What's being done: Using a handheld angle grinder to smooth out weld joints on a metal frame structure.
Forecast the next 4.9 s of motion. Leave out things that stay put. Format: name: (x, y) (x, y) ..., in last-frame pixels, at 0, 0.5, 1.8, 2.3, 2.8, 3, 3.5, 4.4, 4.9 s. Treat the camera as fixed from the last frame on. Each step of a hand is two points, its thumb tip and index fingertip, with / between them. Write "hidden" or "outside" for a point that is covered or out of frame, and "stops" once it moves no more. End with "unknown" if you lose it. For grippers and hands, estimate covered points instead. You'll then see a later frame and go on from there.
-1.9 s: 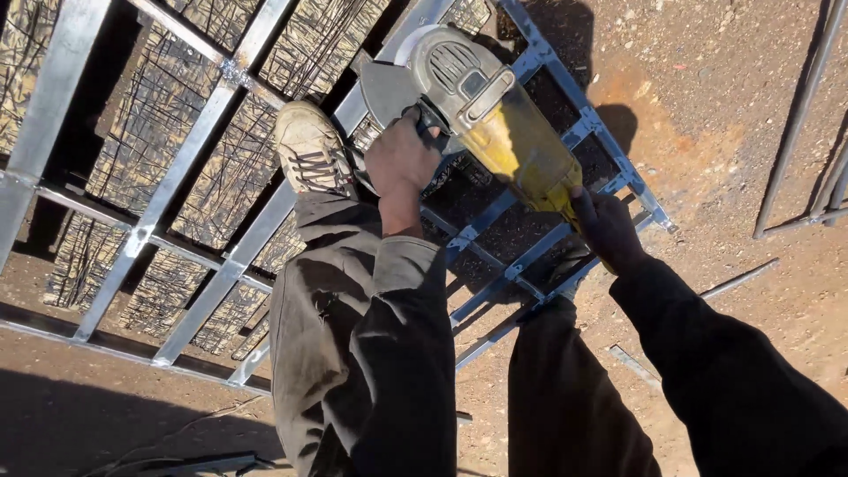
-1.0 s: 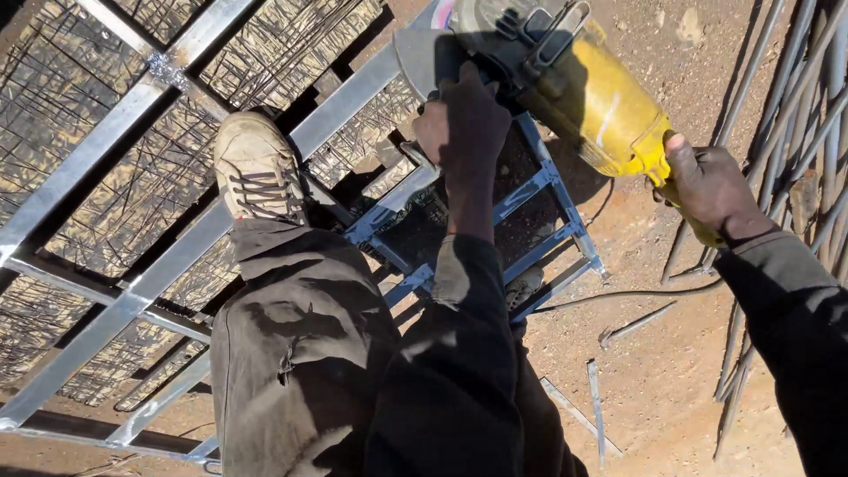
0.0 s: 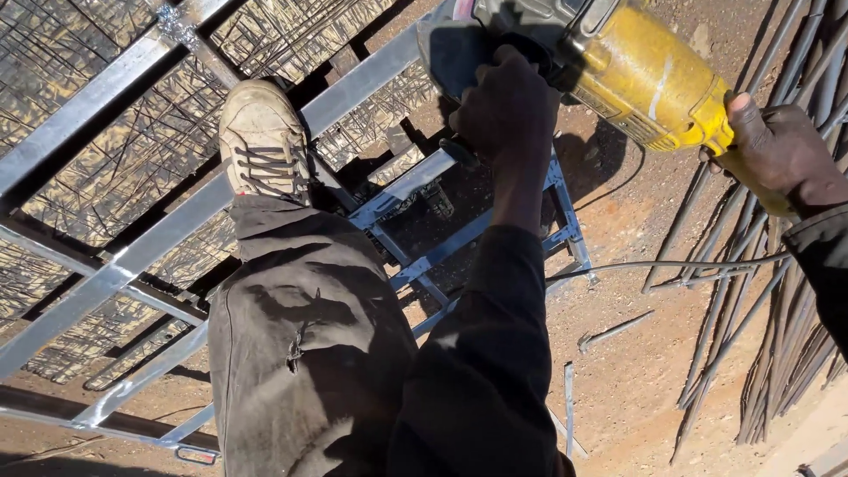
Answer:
yellow and gray angle grinder: (620, 56) (579, 85) (496, 124) (492, 120) (507, 97) (499, 98) (503, 106) (493, 138) (523, 113)
left hand: (535, 73)/(506, 71) (498, 63)/(484, 81) (444, 93)/(432, 61) (442, 83)/(428, 49) (448, 57)/(430, 28) (440, 62)/(418, 36) (441, 66)/(425, 36) (436, 97)/(421, 66) (455, 81)/(442, 51)
right hand: (721, 117)/(728, 171) (665, 148)/(649, 199) (518, 233)/(518, 234) (518, 221)/(506, 239) (543, 194)/(513, 230) (545, 185)/(514, 230) (517, 218)/(541, 193) (517, 224)/(499, 256) (565, 201)/(545, 252)

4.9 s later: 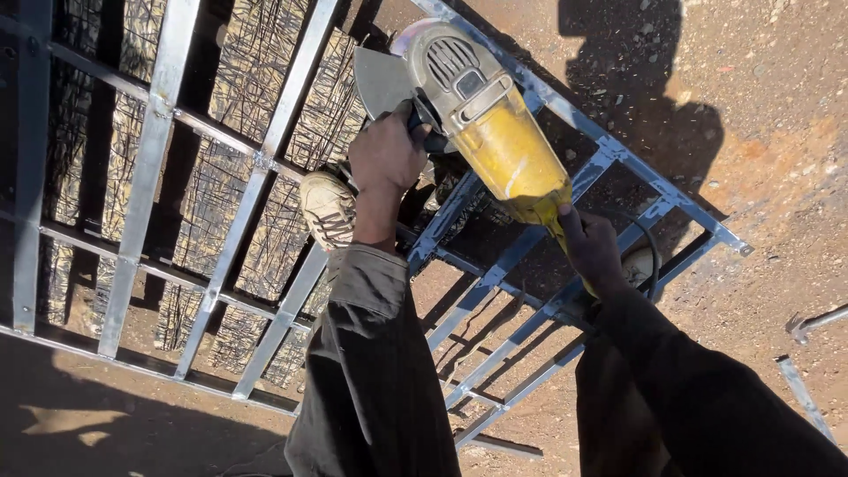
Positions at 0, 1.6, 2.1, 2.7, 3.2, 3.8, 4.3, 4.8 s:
yellow and gray angle grinder: (493, 130) (523, 153) (520, 145) (431, 107) outside outside outside outside
right hand: (562, 195)/(566, 247) (535, 153)/(532, 117) (585, 173)/(570, 176) (525, 152)/(538, 188) (614, 12)/(655, 91) outside outside outside

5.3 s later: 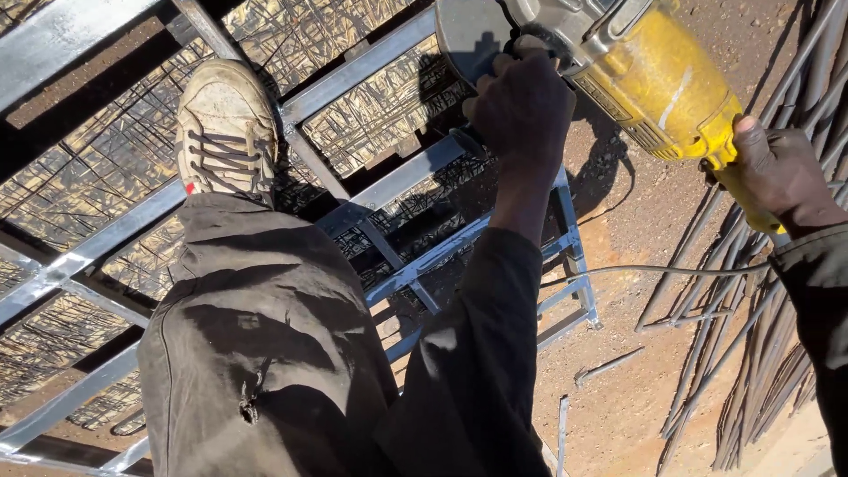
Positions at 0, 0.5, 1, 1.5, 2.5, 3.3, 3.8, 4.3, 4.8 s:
yellow and gray angle grinder: (639, 56) (557, 97) (484, 92) (491, 94) (505, 97) (503, 90) (554, 149) (504, 229) (462, 294)
left hand: (539, 68)/(517, 52) (477, 76)/(461, 81) (424, 37)/(412, 0) (434, 44)/(418, 3) (455, 47)/(445, 6) (437, 58)/(417, 19) (496, 122)/(481, 110) (441, 207)/(426, 203) (397, 328)/(383, 332)
right hand: (742, 114)/(718, 184) (613, 189)/(614, 234) (511, 210)/(481, 237) (523, 211)/(490, 243) (532, 219)/(488, 240) (548, 202)/(521, 221) (586, 241)/(565, 272) (572, 289)/(527, 296) (547, 332)/(540, 334)

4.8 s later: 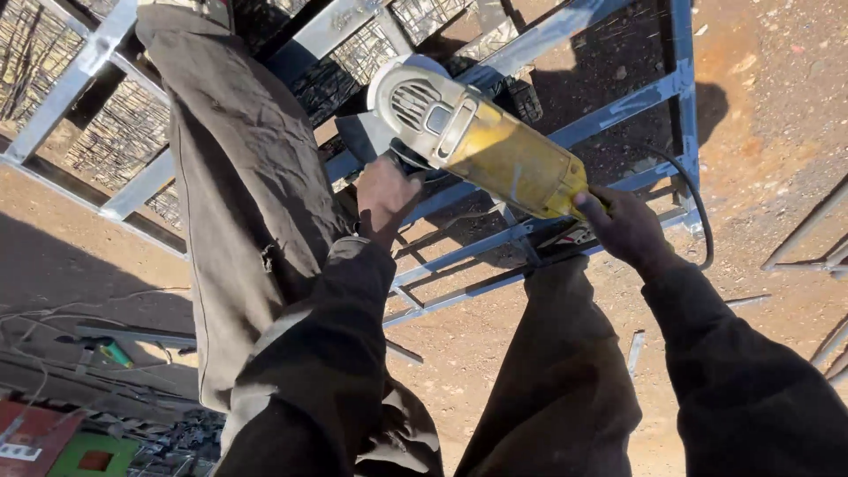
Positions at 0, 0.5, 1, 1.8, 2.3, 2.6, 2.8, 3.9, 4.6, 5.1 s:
yellow and gray angle grinder: (484, 140) (477, 118) (448, 114) (423, 125) (427, 114) (434, 105) (443, 113) (461, 119) (467, 118) (463, 112)
left hand: (411, 179)/(399, 183) (406, 154)/(398, 158) (379, 138)/(369, 140) (337, 176)/(345, 159) (375, 159)/(376, 168) (368, 118)/(369, 134) (367, 123)/(372, 142) (380, 137)/(382, 156) (382, 133)/(378, 139) (380, 127)/(378, 135)
right hand: (574, 187)/(575, 201) (575, 154)/(586, 167) (528, 173)/(543, 187) (508, 173)/(518, 177) (509, 159)/(521, 159) (521, 158)/(530, 162) (532, 164)/(536, 176) (545, 177)/(556, 171) (541, 175)/(549, 197) (538, 180)/(550, 201)

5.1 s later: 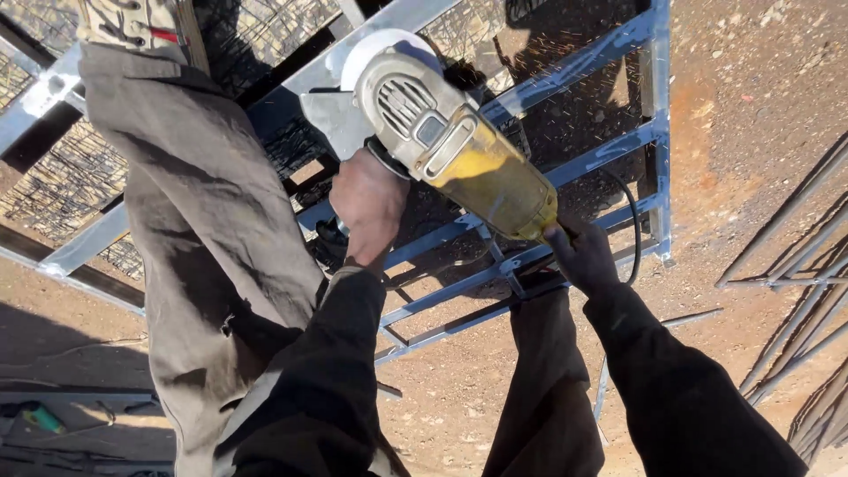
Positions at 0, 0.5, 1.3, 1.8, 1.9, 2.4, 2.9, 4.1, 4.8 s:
yellow and gray angle grinder: (469, 159) (463, 187) (457, 96) (461, 19) (459, 2) outside outside outside outside
left hand: (386, 173)/(382, 179) (394, 213)/(391, 220) (365, 117)/(367, 129) (357, 75)/(371, 86) (339, 38)/(363, 72) outside/(360, 15) (293, 63)/(322, 71) (356, 43)/(371, 59) outside/(377, 16)
right hand: (544, 226)/(552, 244) (547, 237)/(555, 235) (560, 157)/(557, 168) (583, 85)/(610, 99) (608, 51)/(639, 63) (760, 27)/outside outside (586, 22)/(611, 85) outside

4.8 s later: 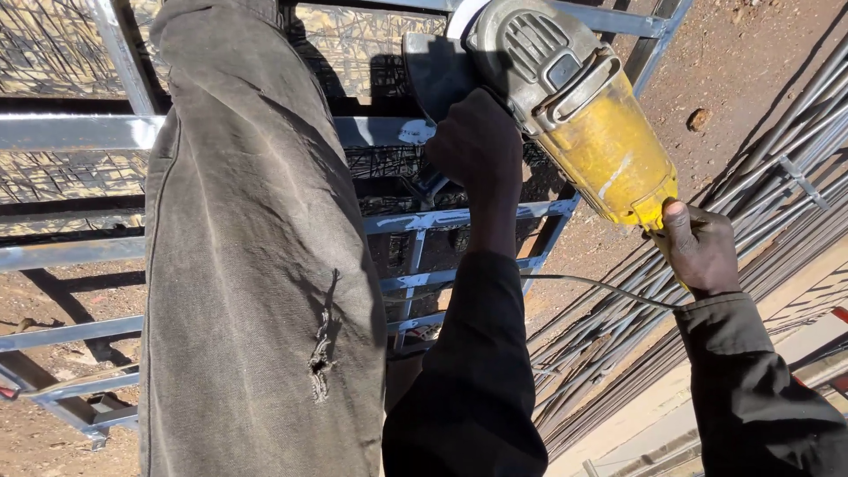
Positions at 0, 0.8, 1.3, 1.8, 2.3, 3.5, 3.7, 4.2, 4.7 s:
yellow and gray angle grinder: (591, 125) (587, 122) (597, 108) (596, 114) (580, 134) (559, 137) (561, 151) (569, 140) (582, 129)
left hand: (479, 100)/(483, 120) (470, 113)/(484, 130) (477, 90)/(493, 108) (485, 95)/(503, 114) (472, 105)/(490, 118) (463, 99)/(478, 128) (457, 126)/(472, 151) (470, 114)/(476, 141) (475, 103)/(485, 126)
right hand: (672, 204)/(648, 226) (679, 197)/(657, 230) (685, 182)/(684, 239) (688, 189)/(665, 240) (665, 209)/(627, 243) (611, 212)/(601, 260) (621, 209)/(617, 260) (631, 207)/(625, 261) (650, 206)/(626, 223)

